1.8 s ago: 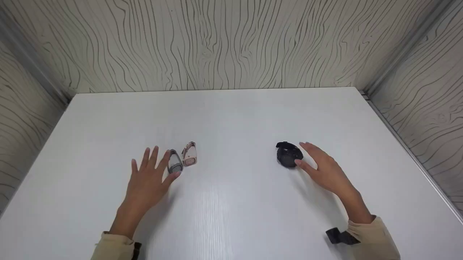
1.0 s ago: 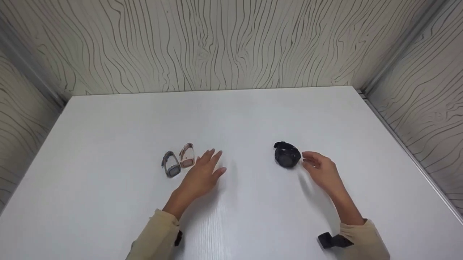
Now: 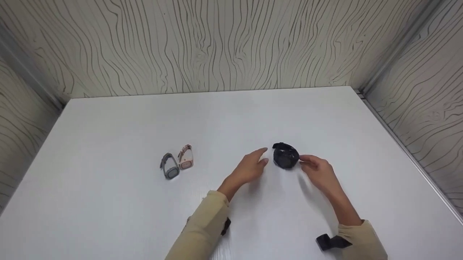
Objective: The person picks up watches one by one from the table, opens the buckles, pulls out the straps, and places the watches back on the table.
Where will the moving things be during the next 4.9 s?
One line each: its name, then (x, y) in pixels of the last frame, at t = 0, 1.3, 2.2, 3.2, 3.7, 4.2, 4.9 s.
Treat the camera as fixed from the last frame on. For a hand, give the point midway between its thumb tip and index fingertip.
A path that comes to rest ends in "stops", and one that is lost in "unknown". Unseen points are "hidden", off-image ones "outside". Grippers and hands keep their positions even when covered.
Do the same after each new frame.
black sports watch: (286, 156) (284, 156) (269, 152) (240, 156) (240, 161) (242, 168) (244, 171)
left hand: (272, 160) (278, 163) (262, 159) (232, 161) (234, 167) (236, 173) (242, 175)
right hand: (306, 167) (304, 168) (288, 159) (263, 163) (262, 161) (260, 171) (259, 172)

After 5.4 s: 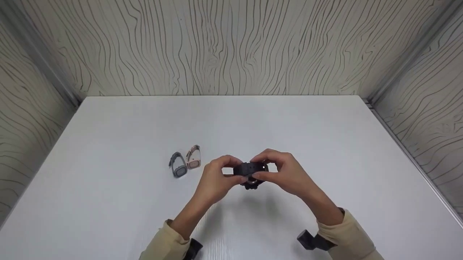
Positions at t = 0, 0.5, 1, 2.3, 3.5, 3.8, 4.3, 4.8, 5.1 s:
black sports watch: (251, 174) (250, 176) (249, 176) (248, 177) (241, 173) stops
left hand: (250, 177) (254, 178) (254, 177) (250, 177) (240, 174) (246, 175) stops
right hand: (256, 176) (255, 177) (255, 178) (256, 177) (260, 167) (258, 168) (262, 168) stops

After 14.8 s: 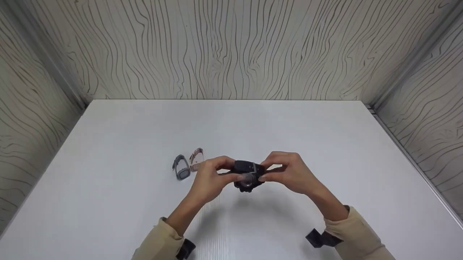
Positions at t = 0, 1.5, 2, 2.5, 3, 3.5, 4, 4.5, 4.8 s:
black sports watch: (247, 176) (248, 175) (245, 174) (246, 178) (244, 177) (244, 171) (244, 169) stops
left hand: (248, 178) (245, 175) (238, 173) (238, 173) (234, 171) (234, 169) (234, 169) (231, 170) (229, 169)
right hand: (264, 181) (264, 177) (271, 172) (265, 170) (262, 174) (261, 166) (261, 167) (262, 170) (263, 170)

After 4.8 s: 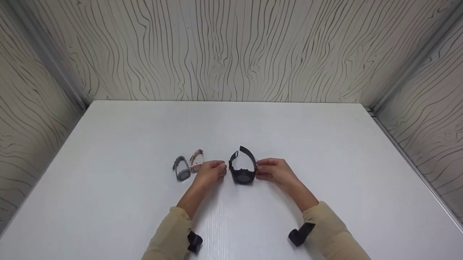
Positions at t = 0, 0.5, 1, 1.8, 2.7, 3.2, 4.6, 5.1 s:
pink watch: (197, 162) (197, 162) (197, 162) (197, 162) (197, 162) (198, 162) (200, 158) (204, 155)
left hand: (229, 171) (219, 163) (195, 160) (191, 163) (195, 158) (197, 158) (201, 163) (203, 162)
right hand: (263, 172) (266, 167) (263, 158) (224, 173) (214, 177) (213, 177) (217, 173) (226, 169)

